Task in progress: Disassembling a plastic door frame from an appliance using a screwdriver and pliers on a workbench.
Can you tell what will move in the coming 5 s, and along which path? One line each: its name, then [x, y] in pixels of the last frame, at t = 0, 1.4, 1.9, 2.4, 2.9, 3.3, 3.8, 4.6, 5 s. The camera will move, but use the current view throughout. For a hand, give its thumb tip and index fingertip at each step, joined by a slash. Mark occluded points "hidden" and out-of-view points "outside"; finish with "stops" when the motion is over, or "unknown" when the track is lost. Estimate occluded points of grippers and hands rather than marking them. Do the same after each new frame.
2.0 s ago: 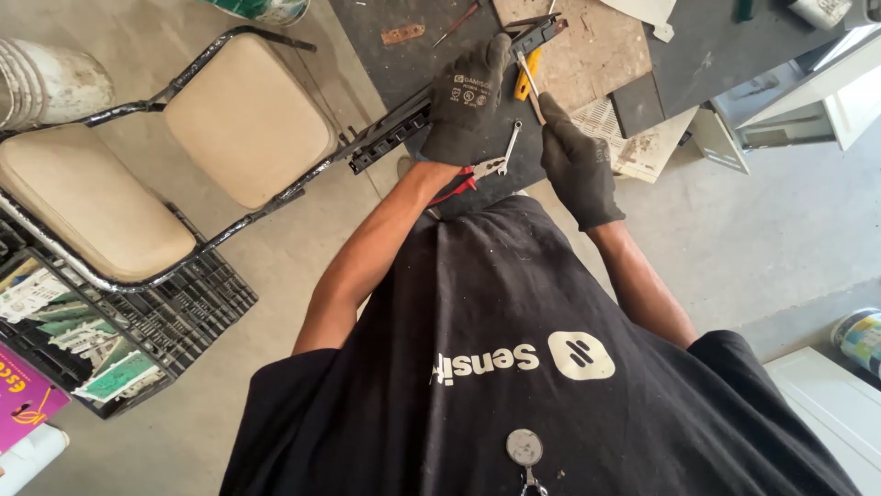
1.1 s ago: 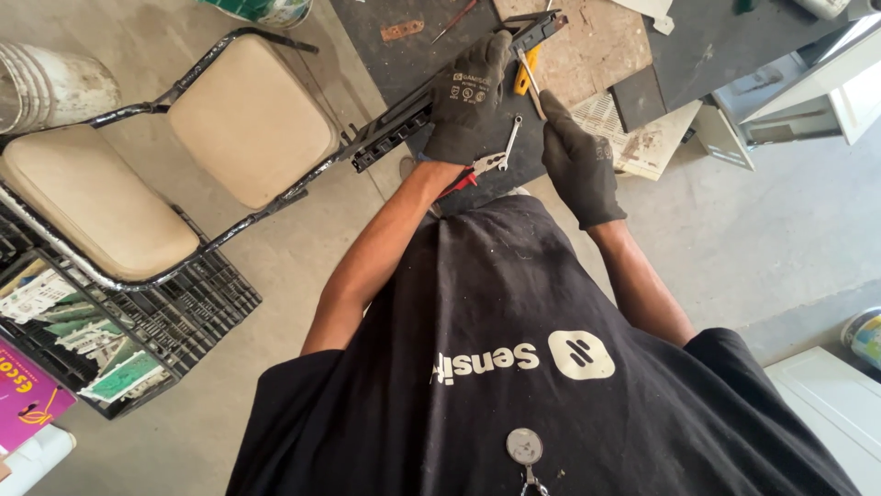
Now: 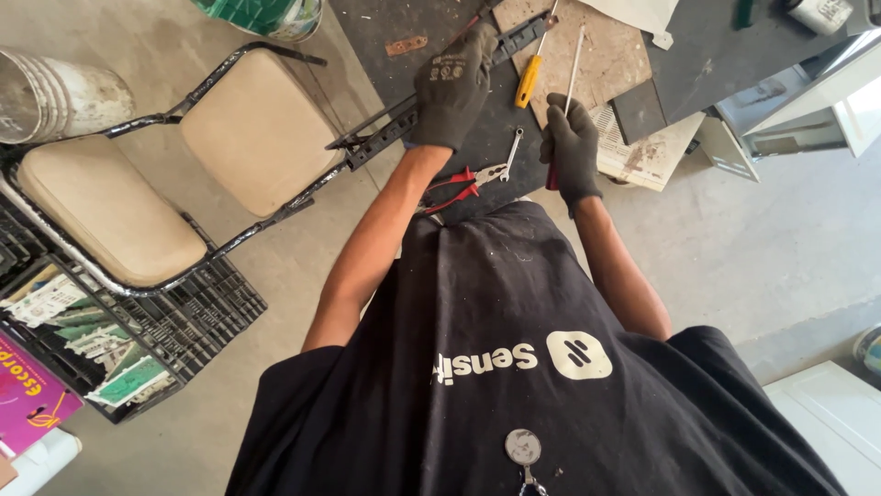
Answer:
black appliance door panel with window: [443, 91] [455, 125] [434, 100] [418, 126] [435, 133] [431, 121] [422, 99] [440, 88] [454, 102]
thin black plastic door frame: [429, 85] [439, 102] [434, 100] [425, 124] [449, 130] [467, 127] [435, 96] [433, 72] [455, 104]
red-handled screwdriver: [566, 113] hidden hidden [480, 149] [480, 149] [480, 149] [480, 149] [480, 149] [532, 105]
left hand: [481, 62]/[484, 29] [320, 150]/[363, 148] [316, 145]/[310, 110] [354, 147]/[376, 123] [429, 150]/[444, 138] [466, 155]/[458, 130] [472, 153]/[472, 112] [394, 116]/[380, 86] [422, 133]/[410, 115]
right hand: [553, 110]/[548, 102] [536, 55]/[548, 57] [535, 93]/[537, 56] [455, 106]/[454, 111] [491, 79]/[469, 87] [468, 100]/[461, 94] [473, 92]/[464, 74] [515, 65]/[504, 46] [538, 39]/[518, 29]

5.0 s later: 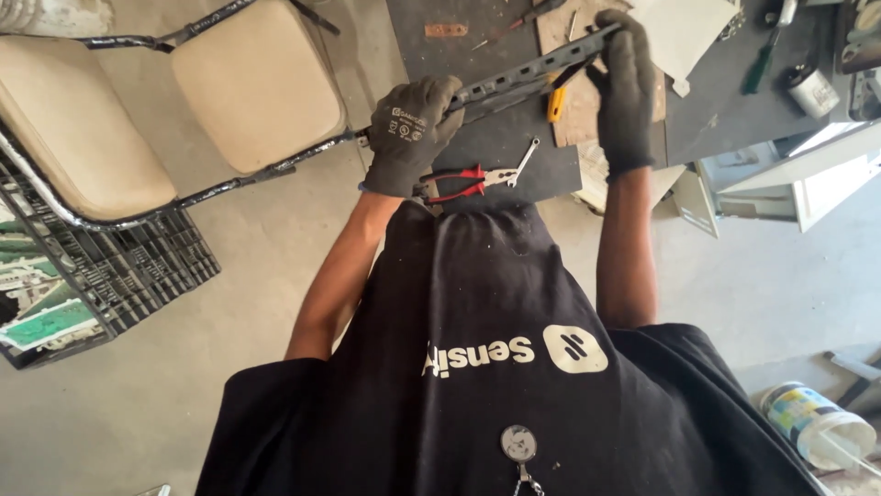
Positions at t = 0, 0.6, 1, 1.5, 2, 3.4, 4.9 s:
black appliance door panel with window: [507, 85] [480, 104] [480, 100] [485, 104] [482, 104] [479, 102] [428, 139]
thin black plastic door frame: [507, 88] [484, 81] [482, 76] [488, 81] [485, 78] [479, 78] [417, 126]
red-handled screwdriver: [606, 99] [606, 91] [627, 94] [613, 145] [622, 139] [567, 140] [415, 244]
left hand: [458, 112]/[454, 90] [467, 123]/[454, 104] [437, 122]/[441, 106] [435, 125]/[443, 109] [448, 119]/[448, 110] [440, 115]/[452, 97] [371, 158]/[387, 141]
right hand: [617, 39]/[595, 25] [593, 115]/[604, 87] [615, 120]/[618, 102] [609, 189]/[607, 165] [621, 176]/[624, 153] [557, 177]/[567, 152] [445, 260]/[447, 238]

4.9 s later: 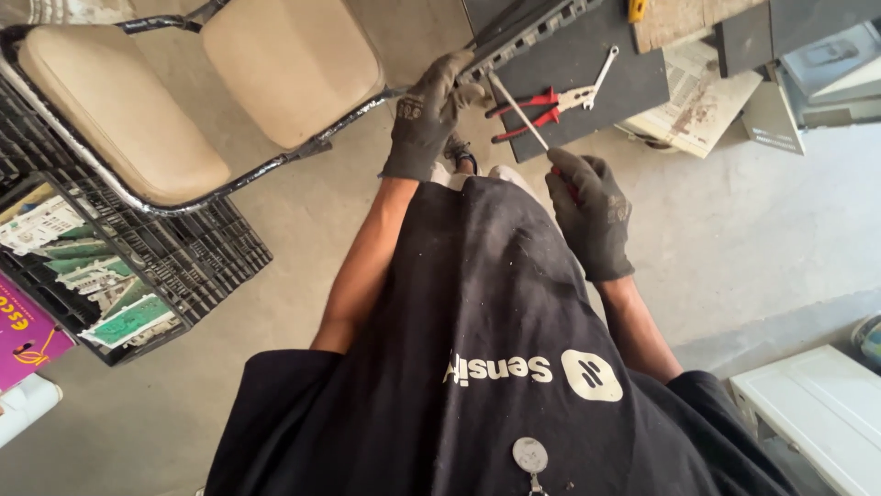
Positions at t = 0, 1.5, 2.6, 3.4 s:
black appliance door panel with window: [516, 44] outside [522, 15] [519, 23]
thin black plastic door frame: [502, 30] outside outside outside
red-handled screwdriver: [544, 145] [525, 126] [521, 132] [527, 40]
left hand: [452, 78]/[469, 56] [463, 50]/[465, 32] [455, 61]/[454, 41] [423, 49]/[446, 53]
right hand: [553, 179]/[552, 153] [532, 161]/[532, 132] [530, 163]/[524, 143] [503, 44]/[536, 11]

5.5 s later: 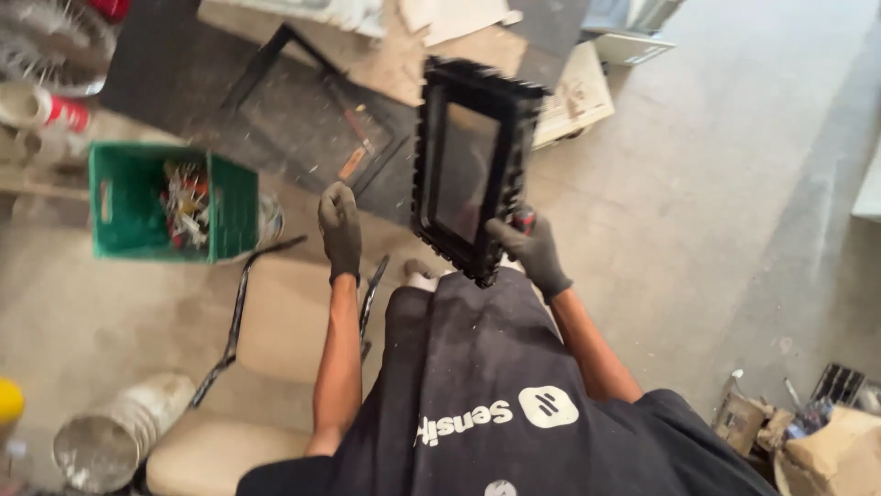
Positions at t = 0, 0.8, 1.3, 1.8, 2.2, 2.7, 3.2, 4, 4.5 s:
black appliance door panel with window: [471, 168] [403, 171] [395, 187] [395, 166] [381, 164] [385, 169] [383, 167] [381, 184] [393, 160]
red-handled screwdriver: [523, 220] [469, 239] [501, 143] [421, 138] [413, 140] stops
black door latch with hooks: hidden hidden [417, 212] [412, 188] [386, 173] [388, 179] [334, 178] [291, 195] [314, 173]
left hand: [346, 188]/[339, 182] [381, 175]/[383, 158] [387, 175]/[389, 179] [400, 149]/[401, 169] [368, 152]/[374, 181] [352, 155]/[374, 186] [304, 166]/[340, 192] [318, 185]/[317, 211] [309, 199]/[326, 189]
right hand: [488, 220]/[496, 222] [461, 243]/[453, 225] [504, 155]/[504, 146] [430, 153]/[423, 148] [438, 204]/[411, 174] [439, 205]/[415, 182] [444, 199]/[414, 186] [444, 211]/[417, 195] [463, 179]/[442, 153]

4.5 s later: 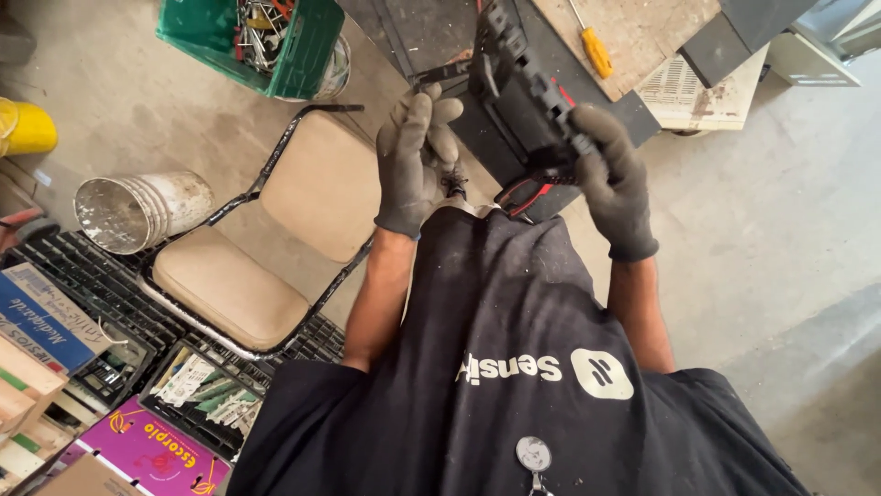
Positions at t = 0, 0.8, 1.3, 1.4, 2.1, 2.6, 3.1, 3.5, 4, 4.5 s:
black appliance door panel with window: [526, 96] [563, 72] [535, 63] [536, 64] [528, 99] [534, 117] [541, 128] [542, 124] [544, 124] [536, 119]
black door latch with hooks: [440, 73] [439, 77] [365, 58] [373, 67] [529, 103] [544, 122] [552, 138] [559, 133] [549, 127] [546, 126]
left hand: [423, 101]/[443, 96] [404, 89]/[433, 111] [349, 94]/[373, 95] [352, 102]/[379, 99] [484, 87]/[500, 123] [511, 103]/[509, 140] [521, 118]/[524, 156] [524, 130]/[533, 154] [515, 121]/[526, 140] [507, 121]/[513, 136]
right hand: [589, 155]/[584, 116] [613, 94]/[648, 49] [566, 85]/[583, 56] [569, 100]/[583, 68] [577, 150]/[572, 121] [586, 154]/[578, 133] [582, 153]/[583, 134] [585, 152]/[586, 134] [581, 155]/[588, 133] [567, 155]/[586, 124]

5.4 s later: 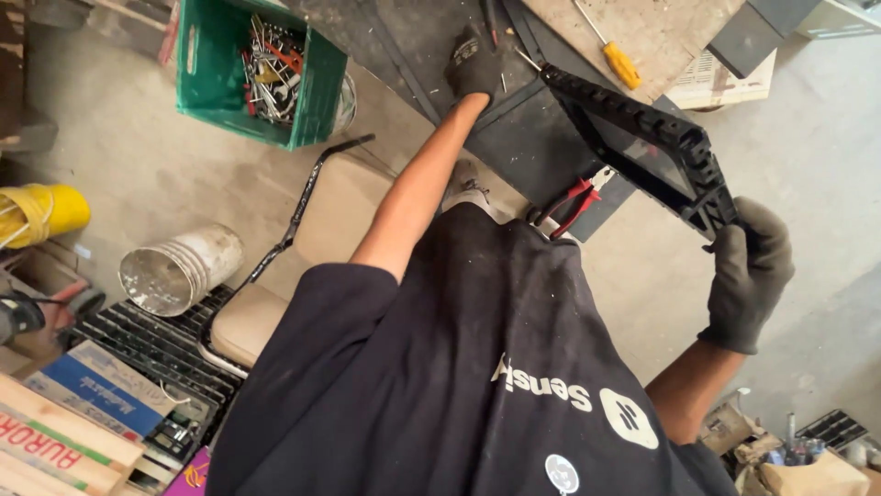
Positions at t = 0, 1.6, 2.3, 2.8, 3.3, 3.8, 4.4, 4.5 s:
black appliance door panel with window: [644, 149] [694, 146] [691, 132] [689, 128] [695, 141] [697, 144] [745, 164] [745, 169]
thin black plastic door frame: [447, 58] [447, 58] [447, 58] [454, 48] [452, 63] [475, 113] [612, 115] [616, 117]
red-handled screwdriver: [534, 65] [534, 65] outside outside outside hidden hidden hidden
thin black-handled screwdriver: [493, 36] outside outside outside outside hidden hidden hidden
black door latch with hooks: [705, 193] [772, 184] [778, 162] [775, 163] [769, 157] [733, 137] [767, 146] [757, 162]
left hand: [502, 38]/[481, 36] [490, 76]/[492, 43] outside outside [384, 39]/[364, 37] [525, 230]/[541, 188] [698, 246]/[715, 241] [708, 251]/[727, 242]
right hand: [734, 226]/[742, 206] [776, 234]/[773, 222] [772, 219]/[769, 207] [766, 218]/[763, 206] [769, 216]/[771, 200] [732, 201]/[729, 180] [730, 213]/[743, 210] [715, 224]/[734, 219]

